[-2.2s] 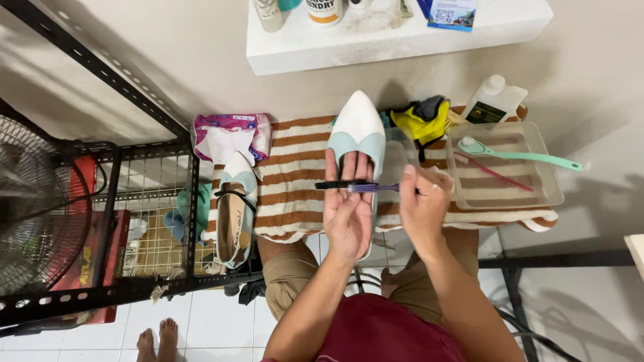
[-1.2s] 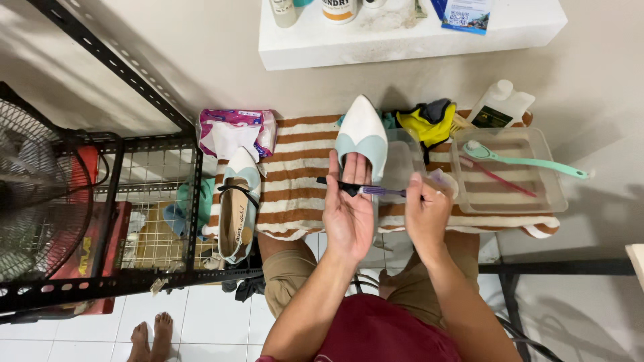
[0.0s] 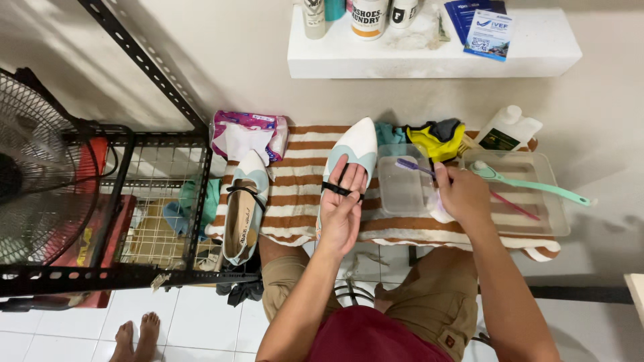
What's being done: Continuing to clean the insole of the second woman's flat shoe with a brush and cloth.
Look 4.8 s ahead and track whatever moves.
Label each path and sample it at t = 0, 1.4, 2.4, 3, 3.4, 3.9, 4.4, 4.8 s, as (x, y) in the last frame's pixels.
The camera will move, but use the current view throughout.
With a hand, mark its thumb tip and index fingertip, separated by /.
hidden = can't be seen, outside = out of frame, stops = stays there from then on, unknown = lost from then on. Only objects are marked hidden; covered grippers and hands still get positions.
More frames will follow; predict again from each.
white and light blue pointed flat shoe: (347, 179) (369, 184) (363, 192) (361, 191) (354, 194) (357, 199) (346, 199) (355, 202)
purple toothbrush: (430, 173) (402, 194) (393, 204) (398, 203) (407, 206) (388, 203) (399, 209) (392, 207)
left hand: (361, 199)/(344, 166) (382, 201)/(365, 161) (382, 208)/(387, 165) (378, 202)/(388, 166) (374, 205)/(386, 170) (387, 218)/(402, 195) (369, 218)/(387, 190) (386, 224)/(405, 199)
right hand: (436, 173)/(441, 191) (417, 192)/(424, 219) (410, 201)/(419, 230) (416, 201)/(424, 233) (423, 204)/(430, 236) (404, 199)/(414, 226) (418, 207)/(426, 228) (409, 201)/(417, 223)

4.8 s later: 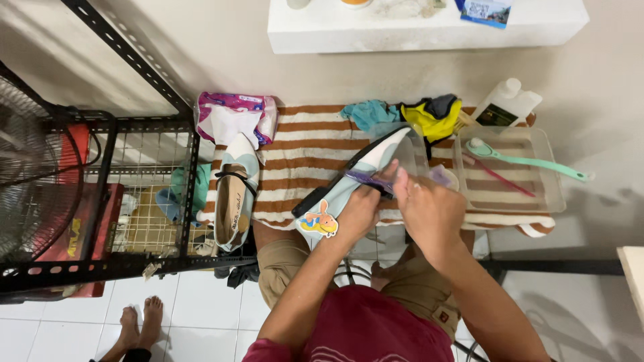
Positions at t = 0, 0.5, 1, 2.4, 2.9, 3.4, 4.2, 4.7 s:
white and light blue pointed flat shoe: (347, 183) (340, 186) (355, 189) (337, 181) (335, 160) (337, 170) (333, 168) (333, 163)
purple toothbrush: (385, 187) (385, 189) (376, 184) (396, 190) (425, 175) (410, 168) (409, 173) (392, 180)
left hand: (380, 205)/(399, 179) (378, 206)/(388, 190) (383, 217)/(395, 202) (361, 197)/(379, 164) (337, 173)/(316, 145) (343, 183)/(329, 164) (331, 191)/(324, 180) (314, 170)/(324, 159)
right hand: (402, 181)/(411, 203) (402, 185)/(412, 206) (389, 178)/(399, 197) (413, 188)/(420, 217) (428, 184)/(436, 186) (419, 178)/(418, 188) (420, 188)/(401, 178) (411, 203)/(390, 191)

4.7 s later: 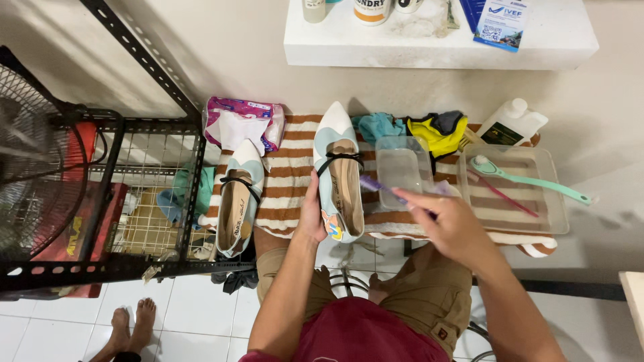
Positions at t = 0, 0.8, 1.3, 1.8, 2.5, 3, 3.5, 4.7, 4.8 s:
white and light blue pointed flat shoe: (338, 175) (352, 177) (338, 176) (341, 172) (334, 173) (345, 179) (324, 179) (348, 193) (351, 194)
purple toothbrush: (396, 195) (379, 176) (376, 211) (374, 199) (372, 219) (378, 200) (410, 190) (374, 196) (378, 184)
left hand: (319, 181)/(329, 171) (340, 179)/(334, 162) (329, 177)/(320, 163) (330, 174)/(319, 158) (319, 171)/(310, 156) (329, 177)/(322, 166) (298, 174)/(329, 174) (342, 186)/(334, 170) (347, 186)/(337, 168)
right hand: (415, 219)/(394, 205) (398, 204)/(379, 183) (394, 228)/(377, 216) (387, 218)/(374, 202) (390, 243)/(377, 234) (390, 221)/(378, 216) (421, 199)/(417, 200) (393, 223)/(375, 204) (393, 213)/(376, 187)

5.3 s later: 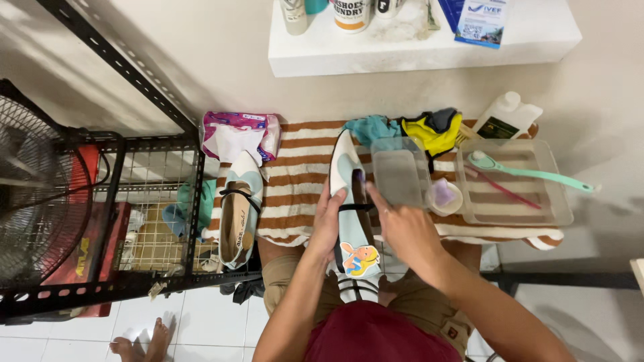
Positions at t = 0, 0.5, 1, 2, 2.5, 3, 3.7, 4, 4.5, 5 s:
white and light blue pointed flat shoe: (351, 203) (349, 199) (359, 209) (356, 211) (361, 208) (359, 208) (332, 202) (362, 207) (354, 204) (341, 201)
purple toothbrush: (371, 192) (367, 194) (381, 189) (368, 196) (379, 190) (382, 191) (424, 174) (391, 187) (384, 197) (376, 212)
left hand: (347, 196)/(334, 178) (338, 188)/(327, 178) (350, 190)/(339, 178) (347, 192)/(336, 183) (356, 193)/(343, 177) (356, 198)/(343, 178) (320, 187)/(322, 194) (362, 197)/(345, 186) (353, 194)/(341, 181) (335, 190)/(325, 179)
right hand: (385, 223)/(370, 195) (383, 225)/(366, 197) (390, 208)/(371, 181) (384, 223)/(369, 198) (389, 216)/(378, 191) (393, 217)/(385, 203) (432, 196)/(424, 183) (404, 211)/(390, 189) (394, 219)/(387, 203) (397, 240)/(384, 223)

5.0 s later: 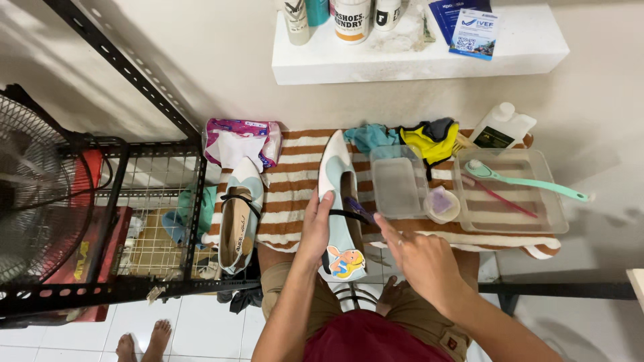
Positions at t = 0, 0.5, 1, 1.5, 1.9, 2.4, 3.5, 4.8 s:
white and light blue pointed flat shoe: (340, 206) (331, 202) (340, 201) (335, 193) (336, 194) (319, 191) (371, 193) (362, 184)
purple toothbrush: (374, 218) (390, 225) (379, 221) (371, 248) (374, 220) (414, 192) (414, 173) (411, 202)
left hand: (334, 195)/(324, 185) (324, 194)/(315, 183) (329, 198)/(338, 188) (321, 187)/(327, 176) (320, 181)/(319, 186) (299, 184)/(324, 187) (366, 199)/(366, 182) (357, 190)/(356, 169)
right hand: (395, 246)/(382, 229) (415, 248)/(402, 234) (388, 247)/(381, 221) (391, 268)/(374, 245) (396, 248)/(376, 223) (422, 206)/(430, 210) (427, 177)/(425, 174) (435, 205)/(426, 200)

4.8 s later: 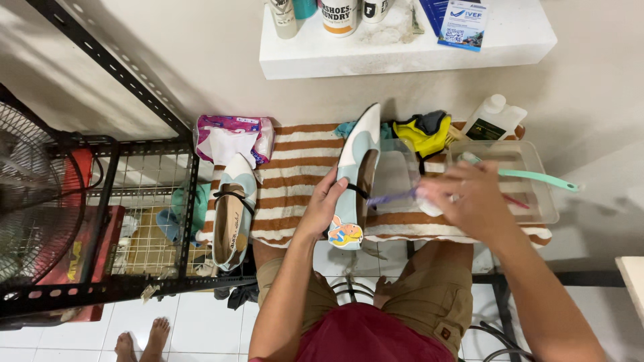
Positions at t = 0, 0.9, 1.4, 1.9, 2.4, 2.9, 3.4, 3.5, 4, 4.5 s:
white and light blue pointed flat shoe: (355, 178) (368, 173) (350, 167) (358, 173) (349, 175) (348, 172) (339, 166) (326, 162) (326, 163) (352, 166)
purple toothbrush: (404, 195) (395, 195) (386, 210) (384, 214) (385, 215) (386, 218) (391, 215) (412, 192) (415, 180) (384, 216)
left hand: (350, 184)/(349, 163) (355, 190)/(356, 162) (334, 184)/(338, 161) (334, 191)/(341, 168) (328, 199)/(336, 176) (328, 193)/(334, 171) (317, 187)/(321, 166) (306, 183)/(307, 162) (303, 183)/(305, 164) (332, 172)/(333, 156)
right hand: (427, 197)/(419, 193) (394, 203)/(413, 215) (395, 223)/(415, 225) (392, 224)/(410, 234) (384, 225)/(409, 236) (386, 231)/(411, 242) (390, 230)/(409, 233) (407, 199)/(425, 207) (422, 192)/(420, 191) (384, 227)/(395, 231)

